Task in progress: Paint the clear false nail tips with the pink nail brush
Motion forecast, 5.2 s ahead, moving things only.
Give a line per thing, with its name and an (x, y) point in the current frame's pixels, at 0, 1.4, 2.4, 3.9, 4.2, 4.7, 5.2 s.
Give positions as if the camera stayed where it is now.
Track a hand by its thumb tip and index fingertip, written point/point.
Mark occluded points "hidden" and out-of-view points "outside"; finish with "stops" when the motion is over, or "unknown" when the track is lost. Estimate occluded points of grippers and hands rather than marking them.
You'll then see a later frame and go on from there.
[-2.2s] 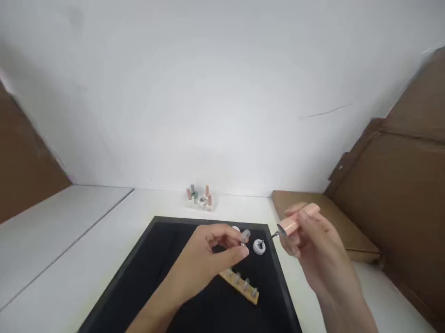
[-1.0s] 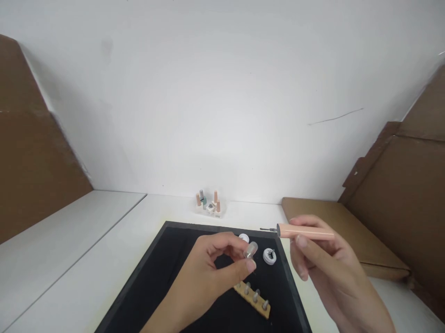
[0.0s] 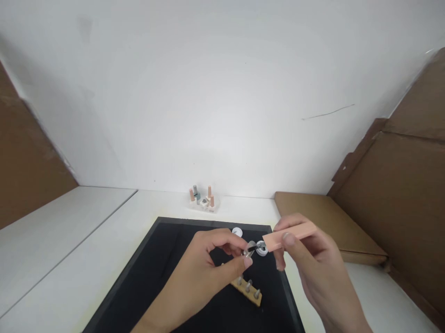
left hand: (265, 257)/(266, 263) (264, 249)/(271, 251) (260, 253)/(272, 256) (258, 240)/(270, 240) (260, 242)/(272, 244) (258, 244)/(271, 246) (263, 237)/(274, 240)
right hand: (297, 232)/(293, 248) (298, 231)/(296, 251) (298, 234)/(295, 248) (291, 238)/(291, 253) (293, 237)/(293, 252) (296, 233)/(296, 248) (289, 238)/(294, 255)

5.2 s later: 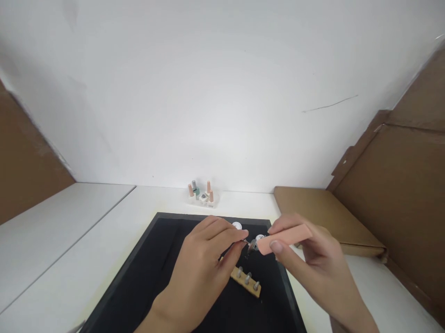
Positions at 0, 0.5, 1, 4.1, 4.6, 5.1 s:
pink nail brush: (282, 240) (287, 233) (272, 210) hidden (242, 219) (243, 216)
clear false nail tip on metal holder: (251, 246) (250, 249) (243, 236) (236, 217) stops
left hand: (256, 235)/(268, 238) (254, 237)/(266, 240) (250, 235)/(259, 236) (244, 220)/(245, 221) stops
right hand: (283, 237)/(288, 255) (289, 230)/(292, 248) (283, 206)/(284, 220) unknown

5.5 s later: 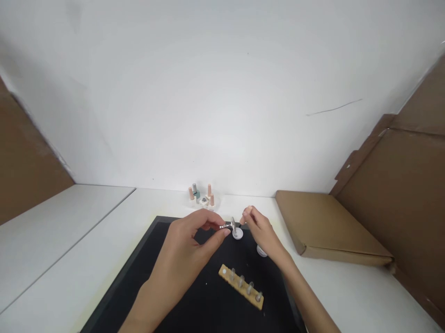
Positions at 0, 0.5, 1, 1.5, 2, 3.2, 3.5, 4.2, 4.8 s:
pink nail brush: (245, 216) (277, 210) (290, 218) (285, 223) (264, 228) (274, 244) (274, 244) (279, 247) (282, 248)
clear false nail tip on metal holder: (232, 225) (226, 222) (228, 234) (224, 229) (207, 230) (230, 239) (231, 240) (226, 242) (223, 241)
left hand: (240, 228)/(241, 230) (232, 227)/(236, 230) (239, 236)/(241, 242) (238, 233)/(238, 236) (230, 226)/(227, 230) (249, 232)/(248, 232) (248, 234)/(248, 234) (243, 233)/(244, 233) (244, 232)/(240, 231)
right hand: (254, 215)/(254, 213) (300, 201)/(284, 220) (327, 214)/(299, 213) (327, 219)/(293, 214) (314, 223)/(281, 218) (313, 248)/(280, 238) (313, 250)/(279, 243) (317, 248)/(282, 241) (320, 248)/(289, 240)

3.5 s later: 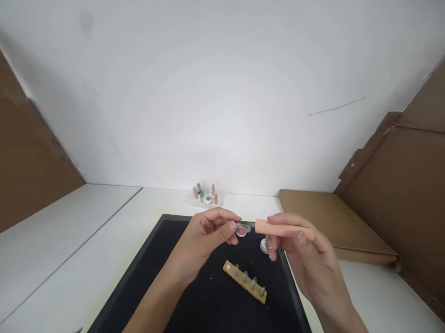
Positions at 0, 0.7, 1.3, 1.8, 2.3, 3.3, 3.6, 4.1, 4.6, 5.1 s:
pink nail brush: (281, 229) (284, 231) (287, 232) stops
left hand: (259, 222)/(258, 223) (255, 222)/(255, 222) (256, 220)/(251, 221) (259, 223)/(254, 222) (259, 224)/(253, 223) (262, 227)/(259, 228) stops
right hand: (312, 233)/(284, 228) (315, 231)/(287, 226) (318, 231)/(293, 226) (318, 233)/(298, 242) (316, 229)/(301, 243) (317, 228)/(294, 228) stops

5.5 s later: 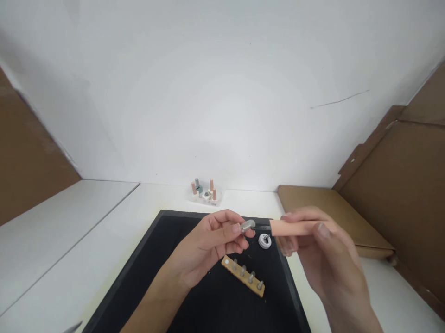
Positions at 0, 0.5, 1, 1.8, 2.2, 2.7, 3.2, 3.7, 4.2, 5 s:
pink nail brush: (298, 228) (299, 228) (299, 228) (299, 228) (299, 228) (299, 228) (297, 228) (285, 209) (272, 213) (277, 204)
clear false nail tip on metal holder: (248, 226) (248, 226) (249, 227) (249, 227) (250, 227) (250, 227) (245, 233) (243, 220) (254, 221) (258, 220)
left hand: (264, 225)/(259, 226) (264, 227)/(260, 225) (266, 228)/(262, 225) (265, 229)/(260, 226) (264, 228)/(261, 226) (262, 228)/(260, 226) (260, 229)/(258, 227) (261, 219)/(257, 220) (273, 216)/(268, 220) (281, 227)/(270, 224)
right hand: (333, 223)/(301, 220) (333, 223)/(303, 221) (332, 222)/(302, 221) (332, 222)/(302, 223) (332, 222)/(301, 222) (335, 223)/(303, 222) (334, 222)/(302, 223) (284, 226)/(283, 212) (268, 226)/(270, 217) (270, 227)/(288, 207)

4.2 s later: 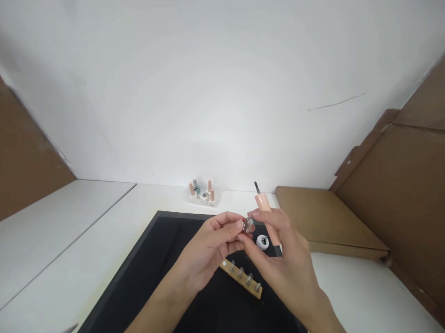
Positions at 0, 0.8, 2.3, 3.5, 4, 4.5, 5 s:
pink nail brush: (267, 217) (272, 209) (278, 215) (277, 214) (369, 256) (336, 258) (335, 257)
clear false nail tip on metal holder: (249, 226) (253, 224) (251, 229) (250, 229) (269, 240) (282, 249) (284, 252)
left hand: (268, 221)/(263, 225) (276, 232)/(265, 228) (273, 235)/(260, 233) (272, 235)/(262, 237) (279, 244)/(281, 244) (288, 252)/(296, 255) (290, 255)/(301, 262)
right hand: (263, 231)/(265, 222) (265, 232)/(283, 212) (267, 236)/(288, 218) (274, 240)/(290, 213) (400, 270)/(365, 258) (349, 269)/(331, 264) (348, 266)/(329, 263)

